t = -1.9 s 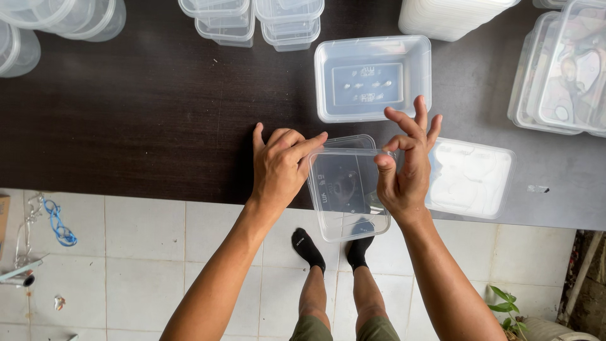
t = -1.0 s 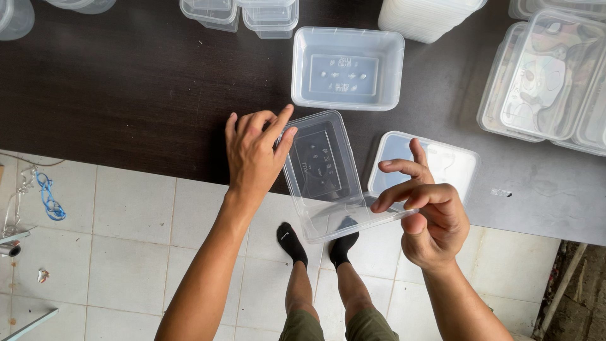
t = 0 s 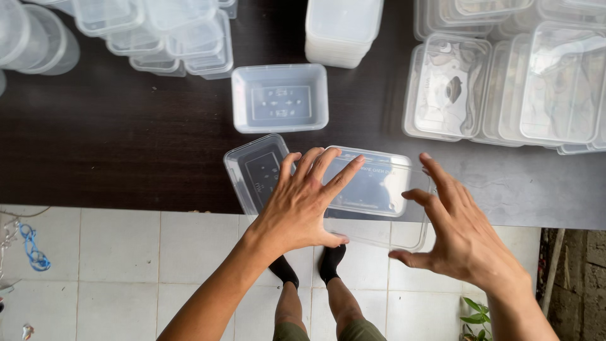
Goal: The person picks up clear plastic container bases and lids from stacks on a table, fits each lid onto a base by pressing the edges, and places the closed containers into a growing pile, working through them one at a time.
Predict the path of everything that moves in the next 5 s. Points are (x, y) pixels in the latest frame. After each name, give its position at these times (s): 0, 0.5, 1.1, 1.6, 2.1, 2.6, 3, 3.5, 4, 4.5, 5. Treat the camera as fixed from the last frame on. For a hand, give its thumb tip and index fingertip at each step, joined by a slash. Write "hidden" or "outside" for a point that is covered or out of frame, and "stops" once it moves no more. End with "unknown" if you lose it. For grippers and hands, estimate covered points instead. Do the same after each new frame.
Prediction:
clear rectangular plastic lid: (374, 202) (373, 185) (363, 174) stops
clear rectangular container base: (265, 178) (265, 178) (265, 178) (266, 183) (260, 198) (268, 140) (278, 101) (284, 95) stops
clear rectangular plastic lid: (452, 86) (452, 86) (452, 86) (452, 86) (452, 86) (452, 86) (452, 86) (452, 86) (452, 86) (554, 88) (442, 113)
clear rectangular container base: (449, 92) (449, 92) (449, 92) (449, 92) (449, 92) (449, 92) (449, 92) (449, 92) (449, 92) (544, 93) (438, 119)
left hand: (344, 250)/(359, 155) (347, 229)/(363, 152) (312, 210)/(304, 157) (230, 207)/(273, 165) (229, 224)/(262, 169) (255, 184)/(257, 110) (265, 153)/(267, 73) (282, 167)/(287, 87) (464, 156)/(492, 93) (495, 154)/(543, 90) (414, 195)/(423, 139)
right hand: (390, 257)/(407, 190) (392, 235)/(401, 158) (337, 248)/(358, 169) (248, 249)/(299, 183) (286, 252)/(272, 176) (309, 185)/(299, 103) (315, 149)/(300, 70) (325, 161)/(327, 78) (489, 156)/(583, 115) (506, 152)/outside (406, 189)/(515, 132)

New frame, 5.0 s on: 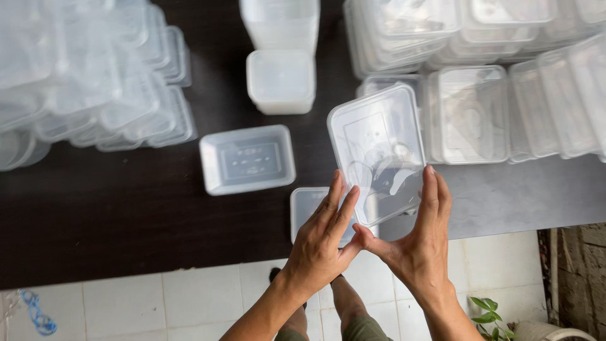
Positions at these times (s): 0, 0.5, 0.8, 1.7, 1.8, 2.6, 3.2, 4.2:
clear rectangular plastic lid: (377, 153) (231, 232) (227, 226) (233, 228) (231, 227) (217, 229) (213, 253) (328, 259)
clear rectangular container base: (376, 158) (231, 235) (226, 229) (229, 230) (226, 229) (224, 232) (229, 230) (217, 237)
left hand: (367, 233)/(355, 187) (217, 268)/(186, 238) (212, 266)/(180, 236) (190, 274)/(194, 199) (191, 268)/(195, 200) (193, 271)/(191, 195) (198, 267)/(195, 203) (300, 303)/(299, 208)
right hand: (355, 230)/(432, 169) (245, 298)/(252, 224) (257, 275)/(235, 208) (171, 222)/(192, 198) (170, 223)/(188, 197) (193, 276)/(168, 203) (204, 304)/(192, 209) (337, 329)/(364, 235)

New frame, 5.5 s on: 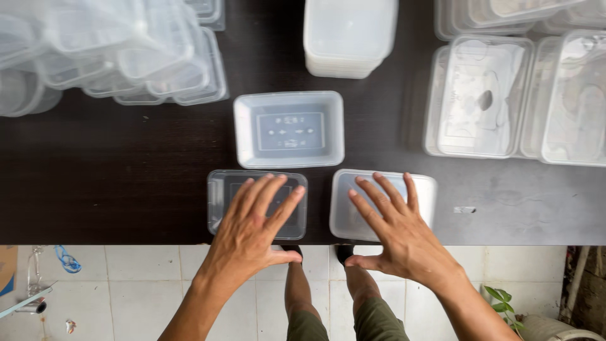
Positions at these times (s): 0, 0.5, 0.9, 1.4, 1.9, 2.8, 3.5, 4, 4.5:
clear rectangular container base: (258, 205) (249, 207) (266, 182) (297, 132) (306, 128) stops
clear lidded plastic container: (481, 97) (481, 97) (481, 97) (481, 97) (481, 97) (481, 97) (528, 112) (430, 149) (300, 233)
left hand: (299, 267)/(300, 185) (241, 250)/(239, 174) (258, 225)/(247, 146) (282, 186)/(274, 99) (305, 244)/(293, 153) (495, 223)/(514, 168) (538, 168)/(572, 115) (406, 233)/(404, 180) outside/(184, 239)
right hand: (347, 269)/(352, 191) (288, 253)/(288, 177) (311, 234)/(319, 151) (332, 185)/(339, 97) (344, 230)/(390, 144) (509, 211)/outside (531, 173)/outside (423, 255)/(573, 198) outside

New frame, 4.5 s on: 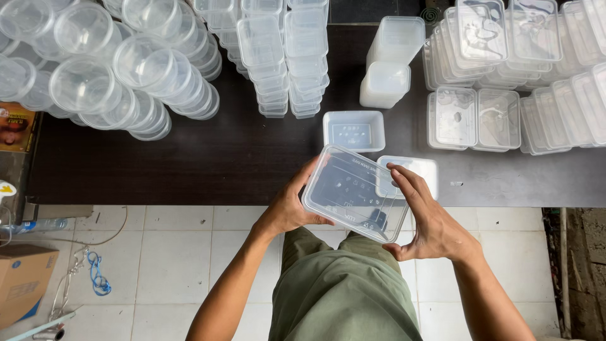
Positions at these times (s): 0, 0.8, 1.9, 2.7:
clear lidded plastic container: (357, 193) (359, 201) (341, 190) (349, 192)
left hand: (333, 228)/(321, 157) (334, 238)/(321, 161) (325, 214)/(317, 165) (331, 209)/(316, 179)
right hand: (382, 250)/(392, 171) (399, 252)/(404, 167) (370, 212)/(360, 161) (310, 178)/(318, 158)

